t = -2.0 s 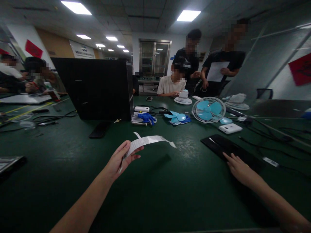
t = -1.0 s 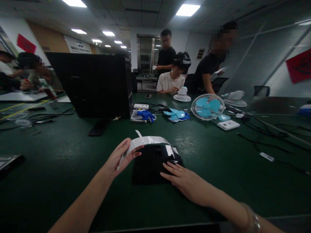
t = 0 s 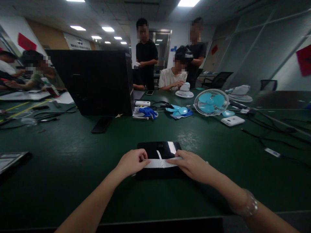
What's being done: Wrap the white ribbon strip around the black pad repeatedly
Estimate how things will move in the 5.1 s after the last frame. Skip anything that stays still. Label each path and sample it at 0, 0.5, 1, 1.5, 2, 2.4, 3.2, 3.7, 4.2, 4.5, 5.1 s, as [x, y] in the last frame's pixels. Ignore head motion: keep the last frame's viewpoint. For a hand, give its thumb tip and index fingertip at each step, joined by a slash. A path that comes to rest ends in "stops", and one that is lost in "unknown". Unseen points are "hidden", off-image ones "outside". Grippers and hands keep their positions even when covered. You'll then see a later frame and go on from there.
left hand: [150, 161]/[148, 161] [148, 164]/[145, 163] [150, 163]/[145, 162] [149, 153]/[145, 156] [150, 162]/[147, 162] [150, 164]/[147, 164] [153, 165]/[151, 166] [154, 165]/[153, 166] [138, 139]/[140, 144] [140, 141]/[142, 146] [140, 141]/[142, 146]
right hand: [179, 164]/[166, 159] [176, 171]/[165, 163] [169, 178]/[161, 166] [169, 175]/[159, 165] [168, 177]/[161, 168] [168, 178]/[159, 169] [167, 179]/[159, 169] [167, 178]/[159, 170] [170, 171]/[161, 158] [167, 179]/[159, 166] [167, 179]/[158, 160]

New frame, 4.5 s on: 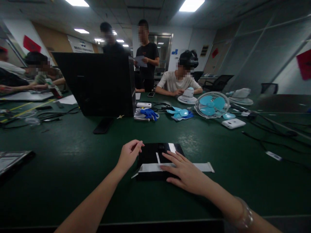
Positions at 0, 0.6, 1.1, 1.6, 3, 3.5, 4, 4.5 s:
white ribbon strip: [162, 167] [161, 167] [164, 167] [171, 160] [245, 144] [226, 148] [200, 154] [165, 161]
black pad: [161, 161] [161, 161] [162, 161] [170, 154] [256, 146] stops
left hand: [142, 142]/[144, 147] [142, 142]/[144, 147] [143, 143]/[144, 148] [142, 143]/[144, 148] [144, 144]/[145, 149] [144, 144]/[145, 149] [145, 145]/[147, 148] [148, 152]/[153, 154]
right hand: [168, 180]/[160, 167] [169, 180]/[160, 161] [175, 180]/[168, 155] [181, 173]/[178, 151] [248, 149]/[262, 149] unknown

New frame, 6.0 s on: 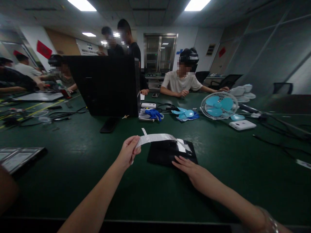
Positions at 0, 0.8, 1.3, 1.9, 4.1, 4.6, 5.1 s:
white ribbon strip: [153, 138] [162, 155] [162, 163] [163, 163] [261, 153] hidden hidden
black pad: [172, 153] [159, 156] [159, 156] [159, 156] [265, 149] stops
left hand: [139, 137]/[139, 143] [156, 154]/[156, 158] [155, 161]/[148, 162] [154, 156]/[146, 158] [144, 140]/[141, 149] [145, 141]/[142, 149] [145, 140]/[144, 149]
right hand: [192, 172]/[175, 160] [173, 159]/[162, 151] [172, 166]/[160, 162] [168, 169]/[159, 159] [261, 156]/[277, 156] unknown

